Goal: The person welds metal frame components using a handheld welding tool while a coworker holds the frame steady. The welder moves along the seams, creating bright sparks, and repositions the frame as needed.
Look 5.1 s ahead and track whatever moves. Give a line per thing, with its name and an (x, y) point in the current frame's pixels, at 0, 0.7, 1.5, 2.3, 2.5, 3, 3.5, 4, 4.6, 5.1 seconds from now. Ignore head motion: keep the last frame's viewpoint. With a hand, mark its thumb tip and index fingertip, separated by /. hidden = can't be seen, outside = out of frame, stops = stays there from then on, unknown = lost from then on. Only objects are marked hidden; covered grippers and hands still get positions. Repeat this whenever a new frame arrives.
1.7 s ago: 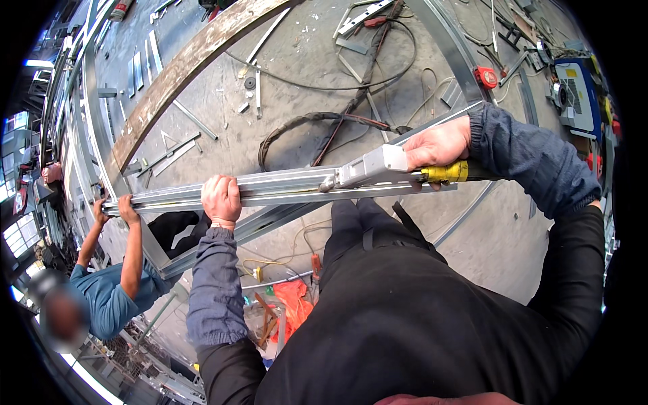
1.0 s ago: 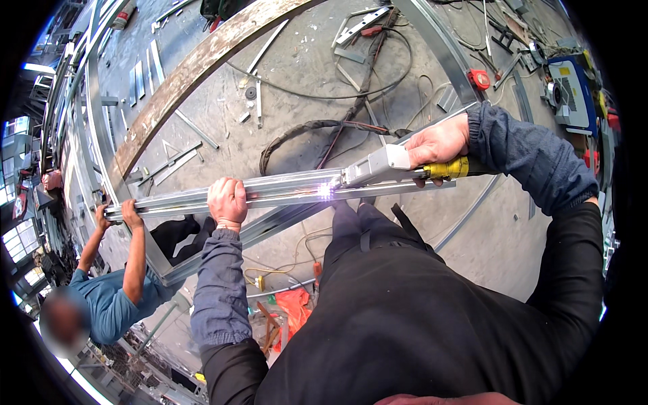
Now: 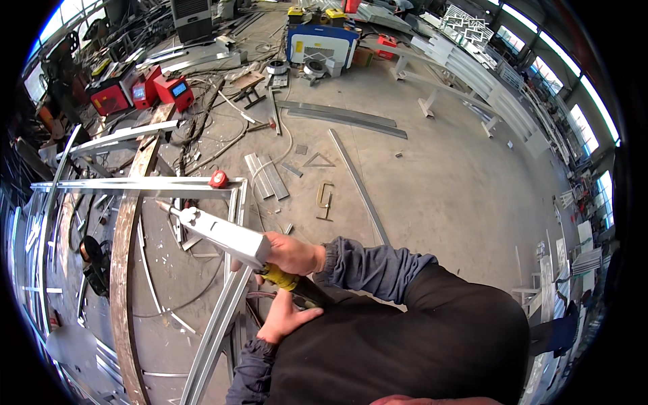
handheld laser welding gun: (235, 241) (363, 74) (322, 217) (291, 272) (286, 269) (277, 261) (279, 260) (281, 258) stops
left hand: (320, 309)/(305, 277) (435, 152)/(439, 143) (280, 262)/(260, 252) (255, 279)/(229, 276) stops
right hand: (253, 250)/(230, 251) (393, 85)/(359, 78) (344, 217)/(323, 213) (310, 267)/(300, 257) (303, 265)/(294, 255) (291, 256)/(289, 253) (292, 256)/(291, 251) (297, 252)/(287, 250) (294, 253)/(287, 247) (295, 252)/(292, 245)

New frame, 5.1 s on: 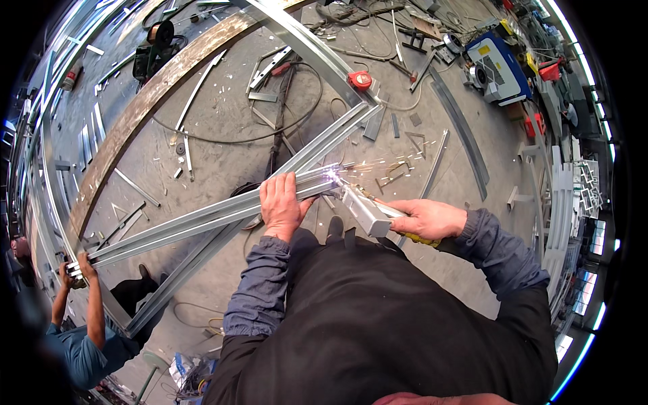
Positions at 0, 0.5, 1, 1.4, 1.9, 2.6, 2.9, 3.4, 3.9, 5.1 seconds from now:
handheld laser welding gun: (368, 214) (395, 191) (376, 148) (375, 145) (377, 147) (379, 148) (380, 148) (404, 126) (267, 177) (92, 269)
long grooved metal rail: (202, 220) (210, 215) (210, 217) (208, 220) (207, 220) (205, 222) (203, 222) (195, 228) (145, 261) (109, 248)
left hand: (313, 196)/(293, 173) (305, 202)/(291, 173) (301, 208)/(288, 177) (300, 211)/(288, 179) (298, 211)/(286, 179) (297, 212)/(286, 180) (298, 211)/(286, 179) (302, 202)/(289, 175) (300, 253)/(290, 226) (140, 249)/(119, 230)
right hand: (388, 225)/(380, 209) (417, 196)/(399, 196) (400, 142)/(404, 151) (396, 138)/(401, 146) (399, 142)/(403, 149) (400, 140)/(406, 148) (402, 140)/(408, 147) (423, 136)/(402, 146) (299, 202)/(278, 191) (97, 284)/(99, 267)

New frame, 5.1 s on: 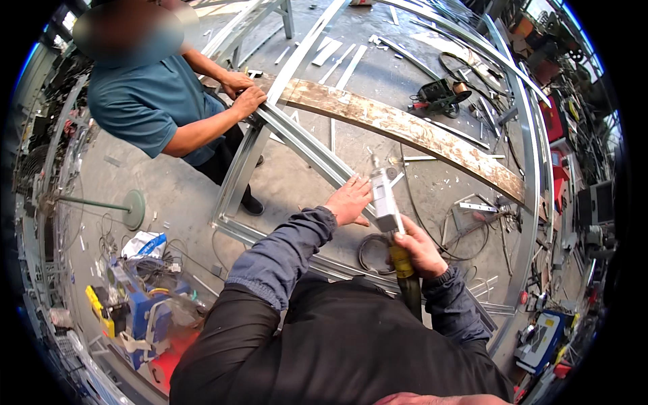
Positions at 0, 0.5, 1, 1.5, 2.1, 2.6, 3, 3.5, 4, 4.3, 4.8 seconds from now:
handheld laser welding gun: (387, 208) (319, 185) (315, 183) (314, 180) (314, 181) (317, 184) (317, 185) (317, 187) (352, 181) (381, 138) (359, 150)
long grooved metal rail: (349, 182) (343, 174) (338, 172) (337, 170) (338, 170) (339, 171) (340, 172) (341, 175) (334, 175) stops
left hand: (365, 221)/(374, 189) (370, 202)/(370, 195) (370, 202)/(371, 195) (370, 200)/(369, 194) (370, 200)/(369, 194) (370, 201)/(369, 195) (370, 201)/(369, 195) (371, 206)/(369, 196) (373, 211)/(376, 196) (379, 211)/(372, 192) (374, 215)/(369, 197)
right hand: (395, 235)/(387, 213) (328, 206)/(326, 196) (324, 201)/(323, 197) (323, 198)/(321, 195) (325, 199)/(322, 199) (326, 202)/(325, 199) (326, 203)/(326, 198) (328, 205)/(326, 199) (364, 198)/(352, 199) (395, 146)/(383, 175) (377, 151)/(372, 183)

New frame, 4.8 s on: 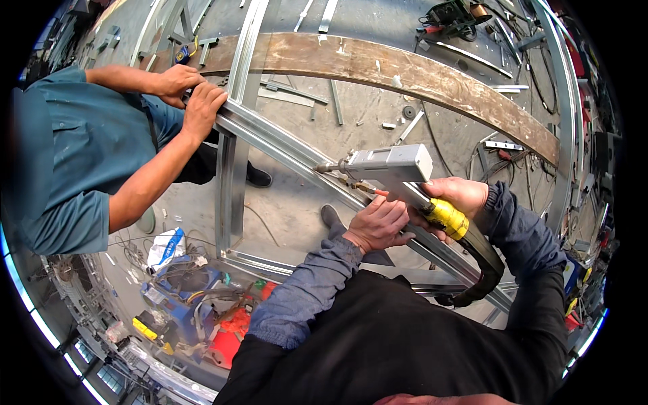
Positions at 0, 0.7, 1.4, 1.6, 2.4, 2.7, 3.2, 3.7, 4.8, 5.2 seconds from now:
handheld laser welding gun: (395, 170) (387, 173) (385, 181) (383, 182) (386, 185) (387, 185) (390, 191) (392, 193) (354, 163) (289, 147)
long grooved metal rail: (359, 198) (358, 202) (358, 202) (358, 202) (355, 201) (355, 201) (355, 203) (353, 204) (341, 173) (329, 162)
left hand: (411, 235)/(404, 210) (411, 234)/(404, 216) (409, 235)/(407, 212) (410, 233)/(408, 211) (409, 235)/(405, 211) (408, 235)/(406, 211) (408, 235)/(409, 211) (405, 236)/(404, 211) (368, 212)/(365, 161) (301, 142)/(291, 111)
right hand: (424, 179)/(414, 219) (414, 180)/(411, 221) (409, 190)/(394, 210) (407, 192)/(393, 211) (409, 196)/(396, 216) (411, 196)/(395, 214) (413, 200)/(401, 221) (416, 202)/(403, 223) (383, 214)/(370, 219) (316, 190)/(310, 185)

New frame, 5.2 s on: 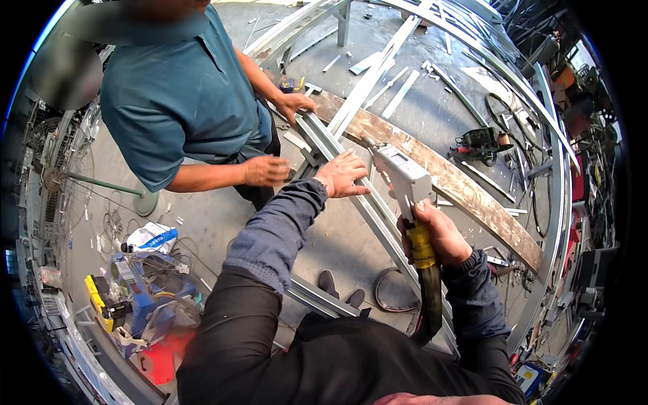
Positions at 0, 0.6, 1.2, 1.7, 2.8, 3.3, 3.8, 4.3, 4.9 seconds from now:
handheld laser welding gun: (405, 180) (316, 158) (302, 147) (297, 146) (298, 149) (300, 150) (305, 150) (419, 112) (350, 123)
long grooved metal rail: (380, 218) (374, 198) (372, 199) (373, 205) (371, 201) (371, 202) (371, 202) (378, 217) (378, 212)
left hand: (367, 195)/(366, 172) (362, 184)/(360, 176) (360, 187)/(360, 176) (357, 183)/(359, 175) (359, 183)/(361, 175) (358, 183)/(361, 174) (359, 188)/(360, 174) (360, 183)/(359, 177) (359, 182)/(360, 179)
right hand: (416, 207)/(401, 209) (327, 178)/(324, 171) (306, 164)/(310, 166) (303, 163)/(306, 164) (305, 165)/(311, 170) (308, 168)/(314, 172) (315, 169)/(320, 168) (431, 124)/(413, 152) (362, 130)/(350, 147)

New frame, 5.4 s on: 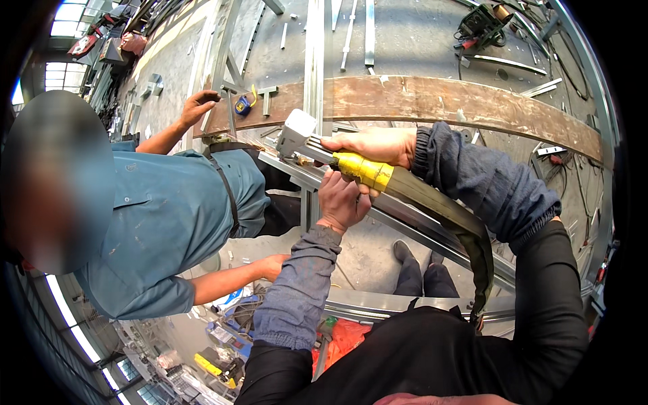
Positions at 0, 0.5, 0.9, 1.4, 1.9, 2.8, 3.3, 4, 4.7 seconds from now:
handheld laser welding gun: (302, 138) (304, 140) (306, 141) (308, 144) (310, 145) (556, 300) (531, 324) (536, 340) (533, 328)
long grooved metal rail: (405, 221) (405, 219) (404, 219) (404, 219) (404, 218) (448, 207) (473, 213) stops
left hand: (366, 190)/(361, 190) (366, 189)/(360, 192) (366, 188)/(359, 193) (362, 190)/(360, 187) (362, 188)/(360, 187) (360, 169)/(357, 162) (485, 310)/(498, 296) (504, 327)/(518, 316) (497, 314)/(514, 300)
right hand: (325, 141)/(327, 165) (326, 141)/(329, 166) (329, 143)/(332, 164) (330, 144)/(335, 169) (333, 146)/(337, 172) (544, 329)/(542, 304) (519, 346)/(518, 333) (526, 358)/(527, 347) (524, 348)/(525, 339)

